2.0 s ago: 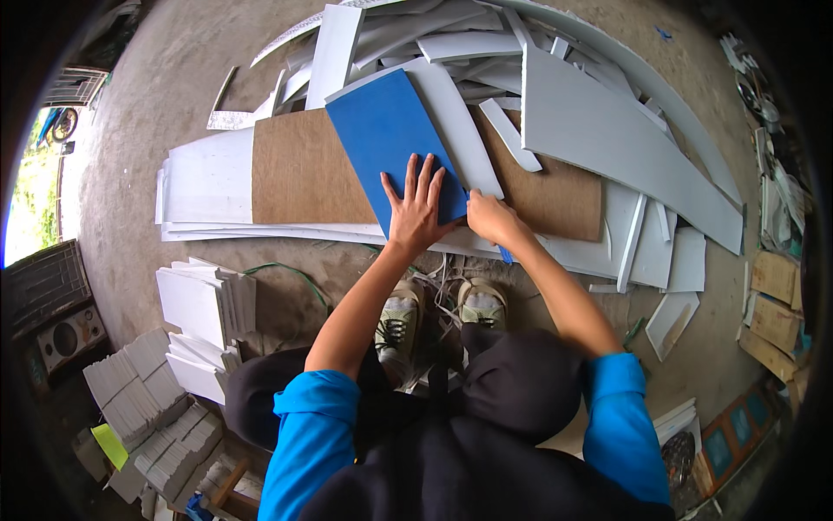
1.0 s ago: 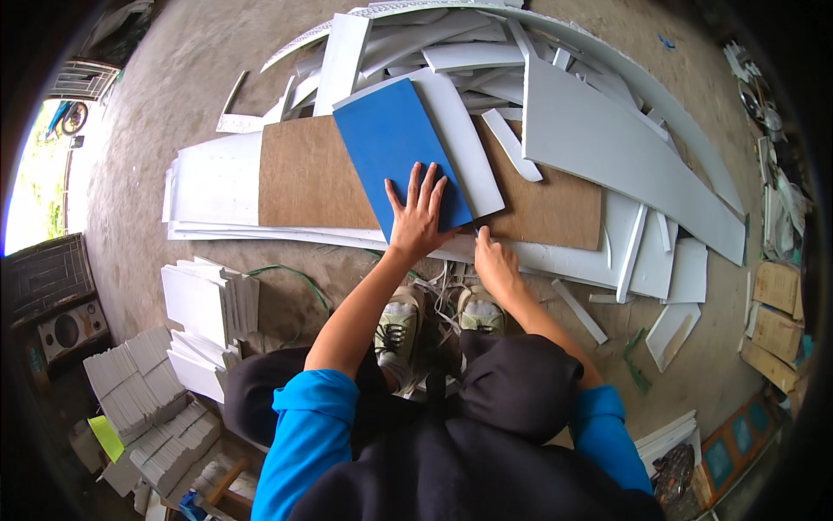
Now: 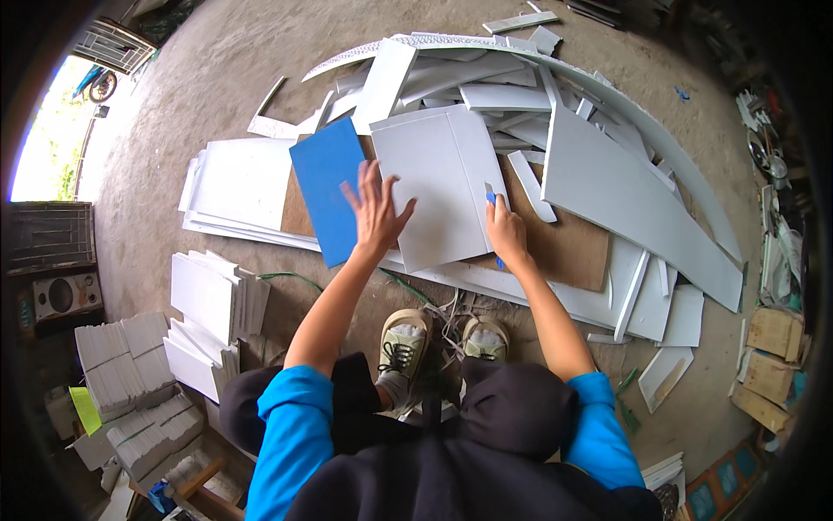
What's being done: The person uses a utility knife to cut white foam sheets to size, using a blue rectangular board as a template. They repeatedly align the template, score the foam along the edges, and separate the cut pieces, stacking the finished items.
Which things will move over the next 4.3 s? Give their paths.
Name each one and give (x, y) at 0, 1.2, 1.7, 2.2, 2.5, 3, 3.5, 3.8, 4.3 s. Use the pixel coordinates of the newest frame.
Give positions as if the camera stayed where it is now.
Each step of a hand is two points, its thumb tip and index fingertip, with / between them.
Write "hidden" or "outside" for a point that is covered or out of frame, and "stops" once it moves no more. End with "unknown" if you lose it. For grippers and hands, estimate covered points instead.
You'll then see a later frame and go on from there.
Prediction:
blue utility knife: (493, 206) (469, 182) (470, 182) (480, 197) (486, 223) (496, 262) (495, 237) (501, 251) (509, 288)
small white foam panel: (436, 186) (448, 231) (448, 231) (447, 234) (448, 236) (446, 232) (442, 206) (445, 206) (448, 207)
left hand: (413, 201)/(395, 180) (459, 186)/(451, 157) (461, 186)/(452, 157) (455, 184)/(450, 157) (453, 185)/(449, 156) (452, 185)/(450, 155) (466, 191)/(472, 166) stops
right hand: (488, 205)/(495, 204) (459, 167)/(470, 168) (461, 167)/(472, 167) (458, 168)/(465, 174) (469, 195)/(474, 197) (484, 242)/(488, 241) (486, 210)/(486, 208) (492, 230)/(494, 228) (502, 267)/(505, 265)

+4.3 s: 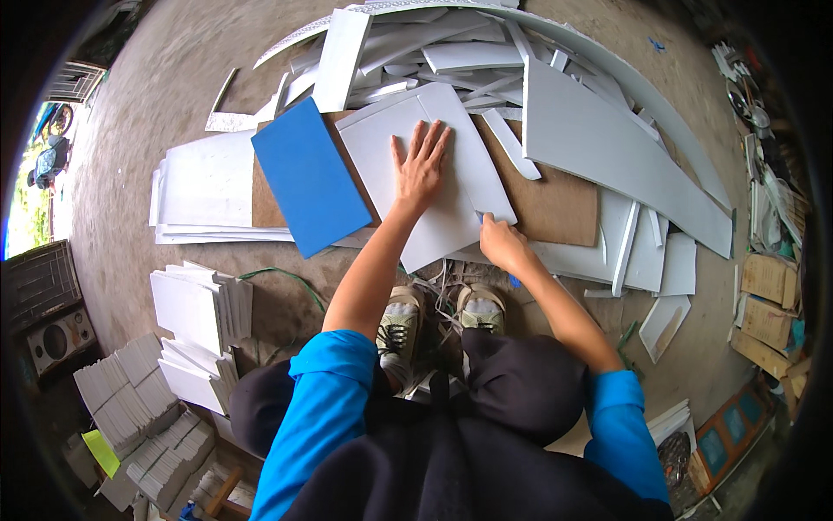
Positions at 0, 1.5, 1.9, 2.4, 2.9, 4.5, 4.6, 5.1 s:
blue utility knife: (500, 253) (499, 164) (494, 130) (532, 113) (533, 105) (546, 126) (541, 125) (518, 111)
small white foam panel: (427, 175) (417, 156) (420, 155) (425, 145) (423, 154) (443, 130) (439, 131) (436, 125)
left hand: (443, 157)/(449, 130) (398, 185)/(362, 175) (356, 151)/(359, 166) (352, 115)/(326, 111) (399, 17)/(391, 43) (454, 65)/(463, 34) stops
right hand: (490, 231)/(493, 228) (491, 154)/(495, 151) (475, 99)/(494, 105) (519, 67)/(497, 73) (507, 83)/(523, 83) (549, 150)/(558, 147) (543, 150)/(552, 146) (527, 144)/(534, 134)

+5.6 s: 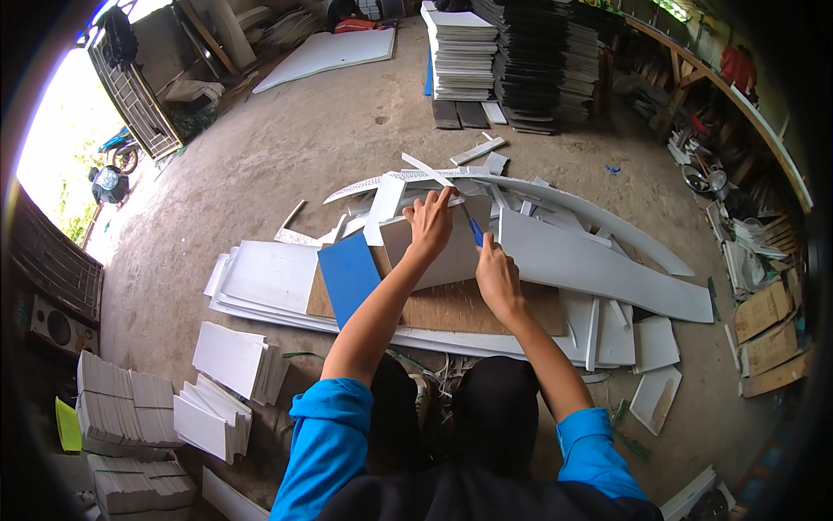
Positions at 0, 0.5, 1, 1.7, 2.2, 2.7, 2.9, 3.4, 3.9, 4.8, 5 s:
blue utility knife: (476, 232) (474, 228) (472, 219) (472, 225) (470, 244) (469, 250) (467, 253) (463, 284) (468, 293) stops
small white foam panel: (440, 247) (442, 246) (439, 245) (439, 247) (433, 249) (433, 247) (432, 247) (426, 241) (432, 241) (400, 237) (379, 253)
L-shaped white foam offcut: hidden hidden hidden hidden hidden hidden hidden hidden hidden (443, 220) (404, 236)
left hand: (450, 212)/(453, 195) (448, 211)/(450, 191) (450, 208)/(445, 189) (450, 214)/(448, 205) (442, 218)/(447, 203) (460, 219)/(449, 211) (459, 217)/(446, 210) (458, 221)/(447, 209) (463, 220)/(449, 210) (421, 200)/(404, 196) (383, 198)/(369, 201)
right hand: (484, 249)/(488, 245) (476, 243)/(484, 231) (477, 233)/(484, 225) (467, 231)/(477, 229) (466, 239)/(473, 236) (461, 241)/(468, 238) (458, 247)/(466, 245) (455, 280)/(462, 278) (458, 285)/(466, 281) (463, 306)/(471, 300) (467, 302)/(477, 293)

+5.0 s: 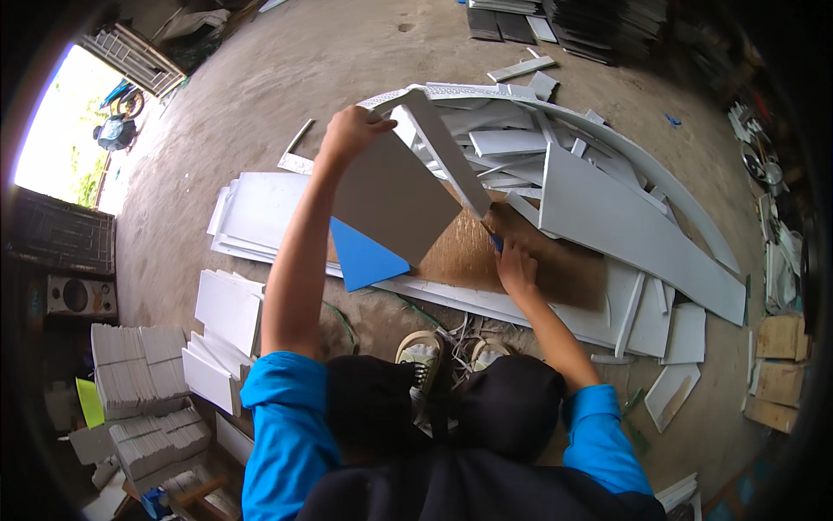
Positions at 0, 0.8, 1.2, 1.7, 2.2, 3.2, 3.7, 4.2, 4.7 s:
blue utility knife: (496, 241) hidden hidden (503, 255) (503, 255) (611, 310) (652, 271) (560, 254) (541, 251)
small white foam panel: (388, 195) (234, 302) (222, 316) (226, 311) stops
long white foam sheet: (638, 227) (638, 227) (638, 227) (638, 227) (638, 227) (636, 232) (586, 264) (562, 278) (545, 266)
left hand: (394, 125)/(376, 127) (256, 348)/(238, 338) (247, 347)/(235, 344) (285, 306)/(259, 290) (417, 296)/(420, 266) (548, 200)/(535, 194) (430, 248)/(430, 231) (402, 262)/(396, 252) (390, 269)/(368, 255)
right hand: (497, 252)/(509, 242) (279, 274)/(292, 253) (269, 293)/(260, 272) (340, 246)/(339, 235) (526, 262)/(529, 247) (607, 310)/(600, 314) (642, 273)/(632, 275) (554, 267)/(563, 262) (525, 266)/(542, 244)

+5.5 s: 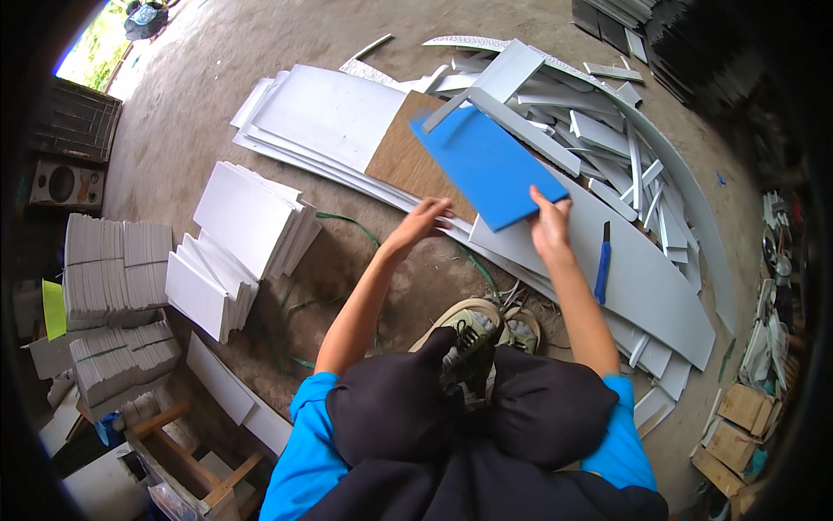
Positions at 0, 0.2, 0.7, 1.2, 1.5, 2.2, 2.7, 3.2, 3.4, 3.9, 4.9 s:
blue rectangular template board: (489, 164) (537, 205) (510, 230) (541, 234) (548, 225) stops
blue utility knife: (603, 264) (603, 264) (603, 264) (603, 264) (603, 264) (603, 264) (603, 264) (603, 264) (603, 264) (603, 264) (665, 280)
long white foam sheet: (612, 274) (612, 274) (612, 274) (612, 274) (618, 248) (615, 244) (618, 266) stops
left hand: (439, 199)/(444, 202) (408, 180)/(410, 180) (466, 194)/(459, 177) (481, 212)/(473, 185) (492, 203)/(489, 179) (490, 209)/(497, 179) (484, 213)/(489, 178) (502, 222)/(508, 186) (499, 249)/(529, 220) (561, 285)/(592, 253) (673, 283)/(665, 287)
right hand: (531, 191)/(553, 183) (593, 235)/(618, 213) (599, 255)/(619, 239) (587, 261)/(615, 247) (582, 257)/(616, 241) (586, 263)/(618, 244) (594, 261)/(620, 245) (588, 256)/(614, 242) (586, 256)/(612, 242) (585, 257)/(610, 241) (664, 290)/(638, 306)

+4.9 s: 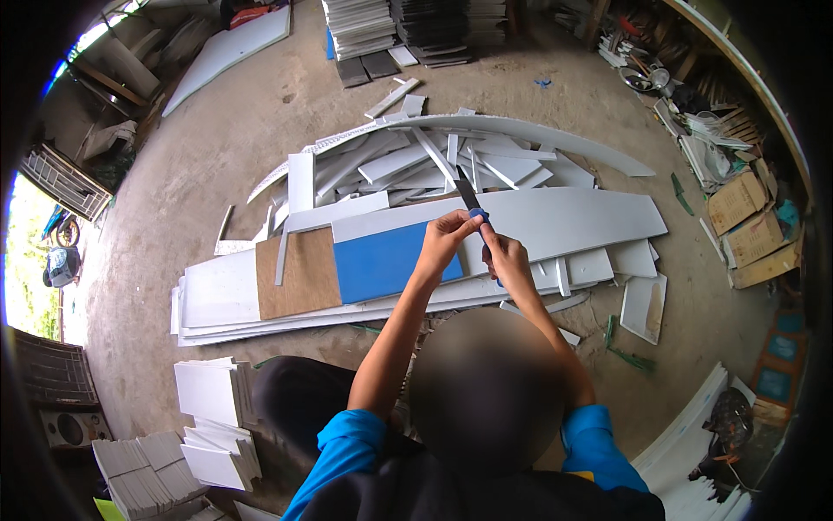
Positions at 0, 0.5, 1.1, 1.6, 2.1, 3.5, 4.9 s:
blue utility knife: (479, 221) (475, 239) (462, 240) (451, 235) (461, 276) (468, 294) (465, 287)
left hand: (478, 219)/(480, 227) (464, 221)/(470, 227) (444, 244)/(439, 224) stops
right hand: (484, 229)/(484, 259) (476, 249)/(473, 256) (463, 245)/(470, 242) (451, 237)/(458, 235) (461, 276)/(466, 274) (468, 298)/(473, 291) (468, 291)/(473, 290)

